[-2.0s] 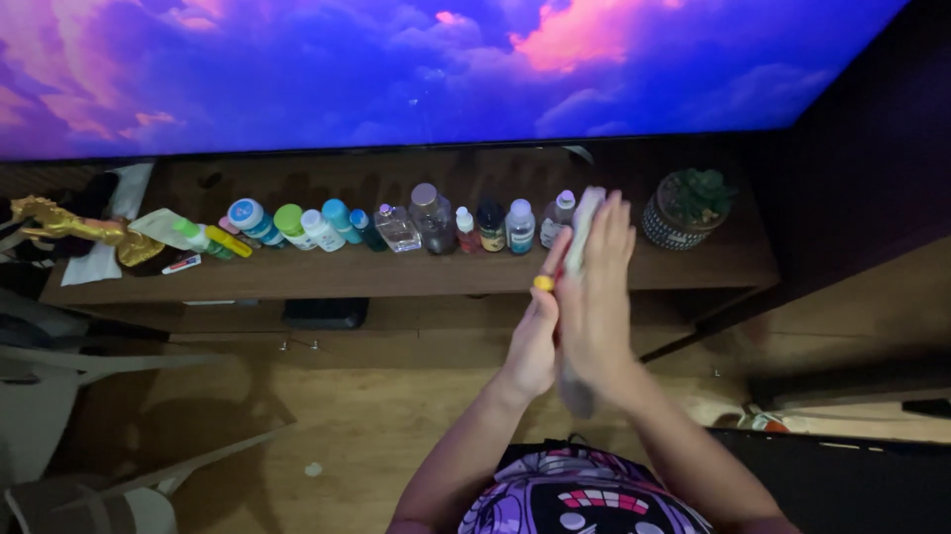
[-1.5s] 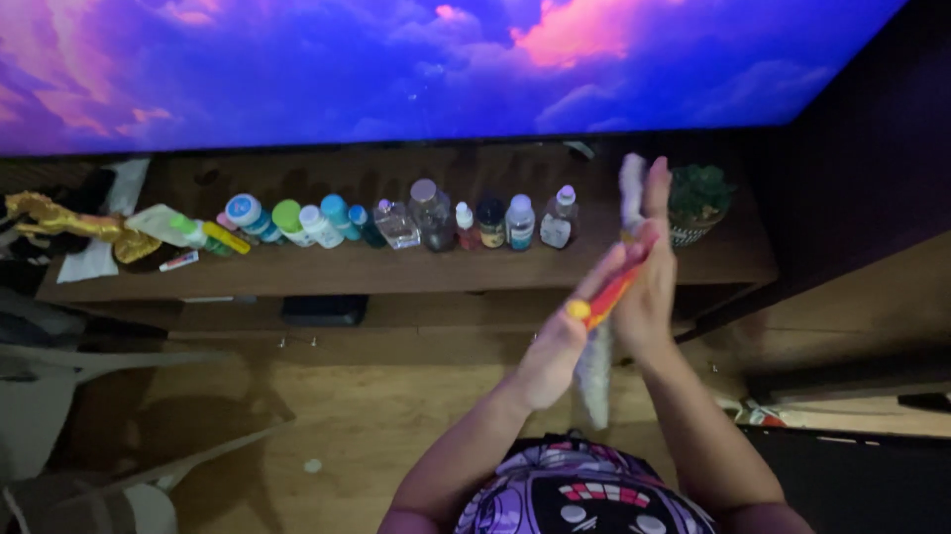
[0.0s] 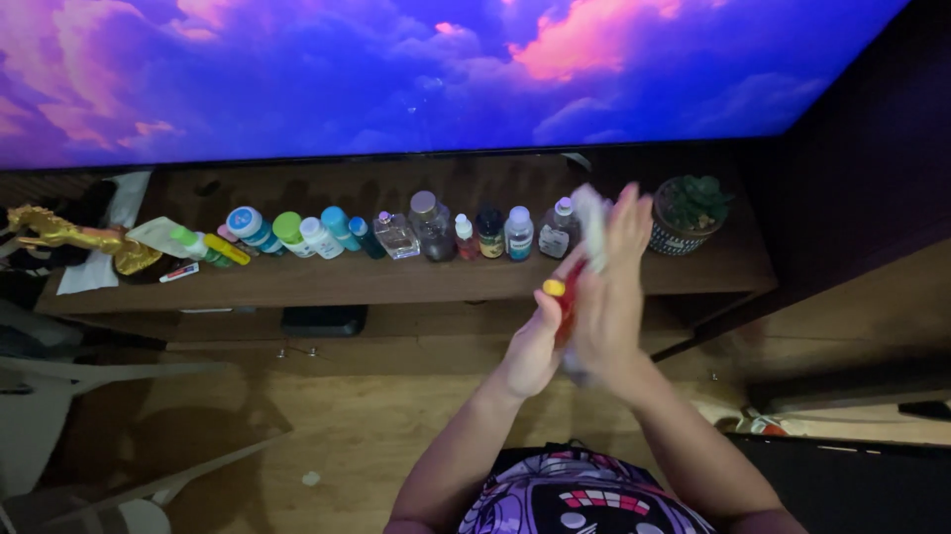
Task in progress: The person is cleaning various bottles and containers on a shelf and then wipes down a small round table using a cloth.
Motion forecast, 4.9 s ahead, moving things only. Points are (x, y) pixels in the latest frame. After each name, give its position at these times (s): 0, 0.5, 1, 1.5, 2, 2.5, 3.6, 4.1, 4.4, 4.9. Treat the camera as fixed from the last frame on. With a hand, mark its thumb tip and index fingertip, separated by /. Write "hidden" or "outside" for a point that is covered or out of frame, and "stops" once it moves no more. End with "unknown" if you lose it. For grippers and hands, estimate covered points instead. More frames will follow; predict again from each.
red and yellow sun-shaped pouch: (565, 304) (555, 305) (568, 296) (574, 277) (582, 253) (573, 295) (555, 276) (548, 284) (547, 273) (584, 272)
light grey cleaning cloth: (591, 245) (567, 320) (635, 330) (553, 251) (543, 308) (586, 343) (578, 305) (559, 306) (567, 327) (631, 360)
left hand: (549, 280)/(588, 252) (502, 261)/(555, 213) (549, 279)/(561, 259) (552, 290)/(582, 266) (534, 267)/(577, 214) (533, 289)/(570, 232) (518, 268)/(553, 205) (532, 248)/(570, 232) (502, 245)/(543, 231) (566, 257)/(557, 249)
right hand: (584, 275)/(617, 203) (525, 343)/(572, 254) (595, 278)/(601, 272) (556, 277)/(578, 207) (546, 322)/(551, 265) (620, 237)/(610, 200) (585, 241)/(612, 172) (544, 270)/(556, 209) (578, 249)/(590, 201) (608, 288)/(619, 301)

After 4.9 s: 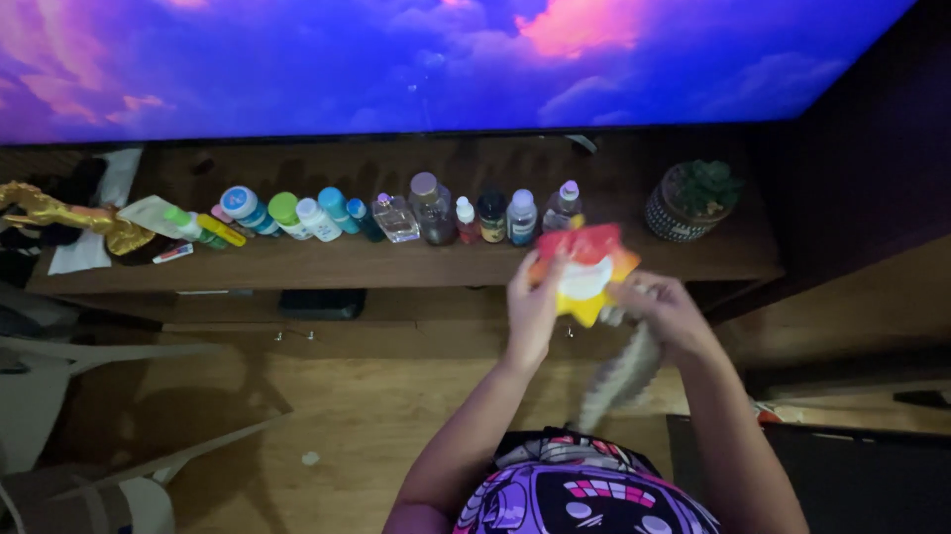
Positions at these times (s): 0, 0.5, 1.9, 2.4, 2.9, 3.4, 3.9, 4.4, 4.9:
red and yellow sun-shaped pouch: (582, 273) (608, 248) (589, 249) stops
light grey cleaning cloth: (627, 363) (658, 331) (615, 311) (471, 355) (401, 404) (298, 364) (337, 285) (298, 297) (399, 287)
left hand: (564, 257)/(555, 248) (594, 269)/(587, 270) (608, 309)/(584, 276) (473, 351)/(462, 328) (365, 407)/(349, 371) (267, 354)/(259, 336) (274, 324)/(273, 308) (265, 302)/(269, 275) (370, 313)/(360, 274)
right hand: (606, 290)/(616, 303) (641, 255)/(663, 264) (599, 289)/(607, 255) (500, 293)/(496, 289) (409, 347)/(409, 337) (312, 346)/(322, 341) (325, 309)/(305, 287) (301, 332)/(290, 301) (390, 324)/(367, 285)

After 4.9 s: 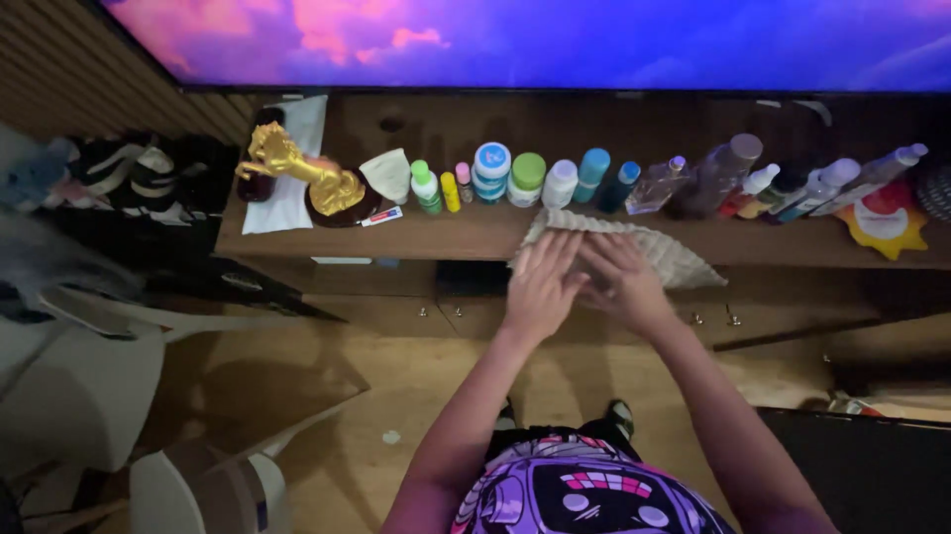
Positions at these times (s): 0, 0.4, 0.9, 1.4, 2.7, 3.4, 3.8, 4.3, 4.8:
light grey cleaning cloth: (617, 249) (538, 241) (690, 240) (765, 240) (525, 253) (509, 265) (525, 264) (512, 260) (565, 255)
left hand: (587, 274)/(577, 232) (491, 259)/(475, 228) (674, 273)/(650, 234) (752, 281)/(719, 231) (479, 256)/(466, 242) (383, 238)/(438, 229) (458, 294)/(448, 229) (448, 298)/(430, 226) (505, 222)/(491, 224)
right hand: (585, 288)/(574, 245) (489, 286)/(483, 237) (661, 264)/(658, 239) (730, 261)/(725, 235) (498, 258)/(505, 248) (594, 177)/(607, 175) (622, 198)/(615, 162) (610, 250)/(603, 232) (613, 223)/(634, 200)

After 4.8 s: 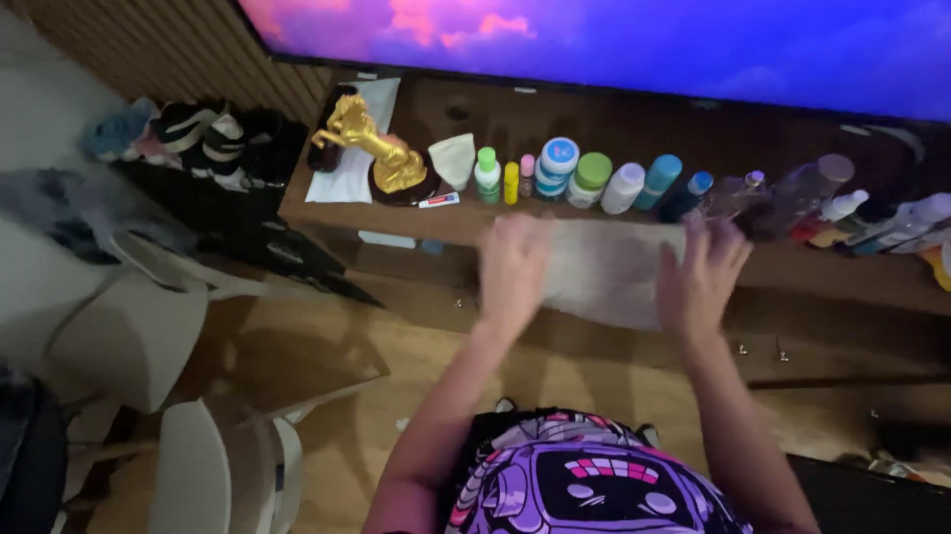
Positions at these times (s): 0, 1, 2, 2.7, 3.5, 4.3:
light grey cleaning cloth: (606, 271) (675, 272) (822, 290) (605, 263) (535, 251) (454, 380)
left hand: (551, 231)/(536, 232) (659, 302)/(662, 258) (807, 315)/(814, 268) (588, 259)/(574, 228) (517, 255)/(503, 224) (432, 366)/(441, 359)
right hand: (660, 246)/(684, 224) (680, 305)/(687, 266) (830, 331)/(849, 297) (624, 308)/(619, 264) (567, 271)/(542, 257) (463, 341)/(457, 369)

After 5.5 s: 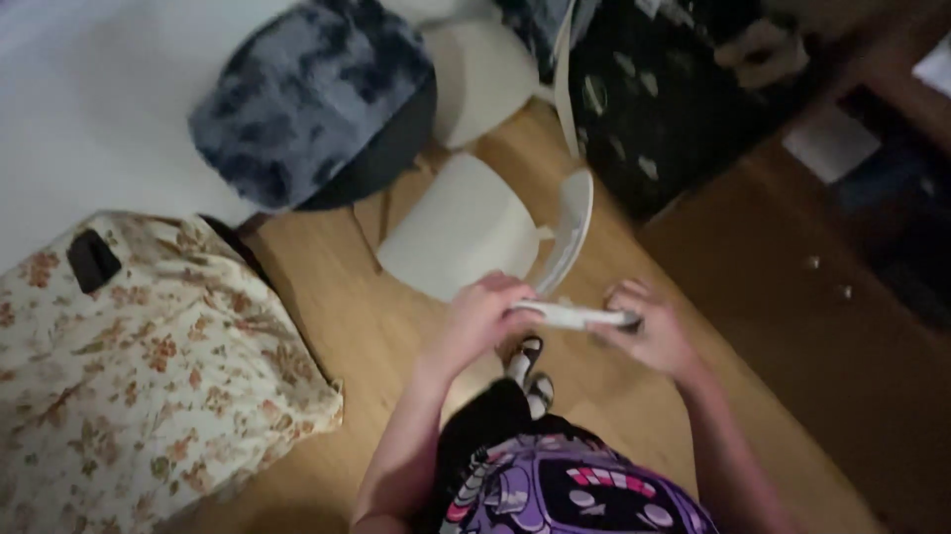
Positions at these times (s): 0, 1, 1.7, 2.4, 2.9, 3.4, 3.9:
light grey cleaning cloth: (572, 316) (474, 267) (469, 255) (481, 282) (491, 288) (640, 334) (750, 448)
grey-blue furry mat: (309, 101) (309, 101) (309, 101) (443, 119) (476, 144) (655, 140) outside
left hand: (540, 328)/(535, 313) (427, 253)/(425, 241) (398, 189)/(395, 190) (385, 139)/(358, 121) (398, 146)/(384, 147) (489, 149)/(489, 148) (705, 215)/(704, 190)
right hand: (588, 337)/(613, 330) (504, 256)/(510, 250) (471, 207)/(473, 216) (495, 231)/(517, 235) (504, 233)/(520, 237) (663, 318)/(681, 303) (813, 462)/(847, 472)

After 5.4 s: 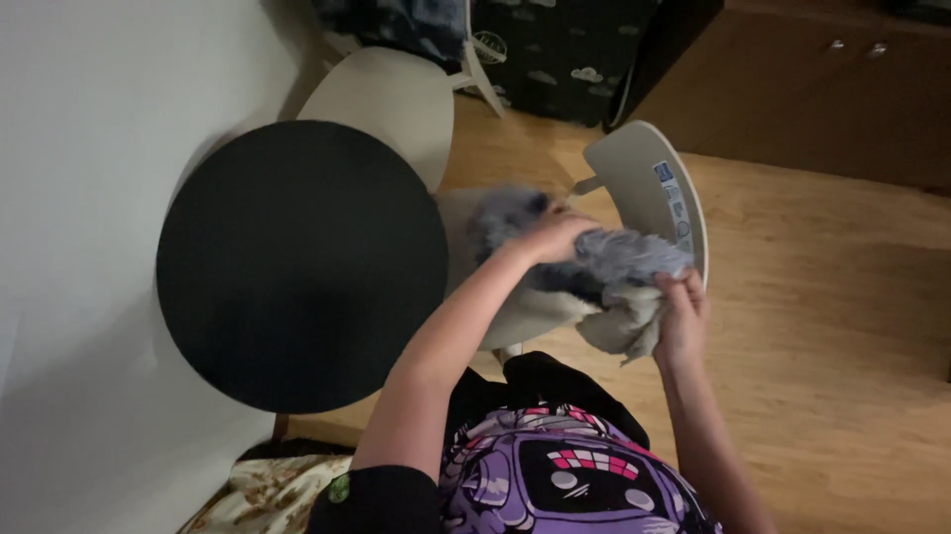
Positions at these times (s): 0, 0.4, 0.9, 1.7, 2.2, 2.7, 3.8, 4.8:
light grey cleaning cloth: (624, 322) (655, 334) (677, 355) (597, 379) (618, 404) (643, 387) (551, 308) (326, 360)
grey-blue furry mat: (594, 255) (627, 241) (686, 247) (626, 278) (637, 292) (673, 243) (633, 250) (633, 250)
left hand: (589, 267)/(602, 227) (578, 232)/(612, 200) (581, 170)/(605, 152) (638, 271)/(628, 232) (546, 172)/(522, 199) (600, 109)/(596, 83) (531, 310)/(530, 274) (309, 359)/(284, 339)
right hand: (664, 276)/(669, 281) (704, 274)/(710, 272) (759, 324)/(777, 319) (640, 335)/(653, 329) (695, 351)/(699, 335) (721, 390)/(739, 365) (572, 257)/(570, 237) (336, 371)/(313, 347)

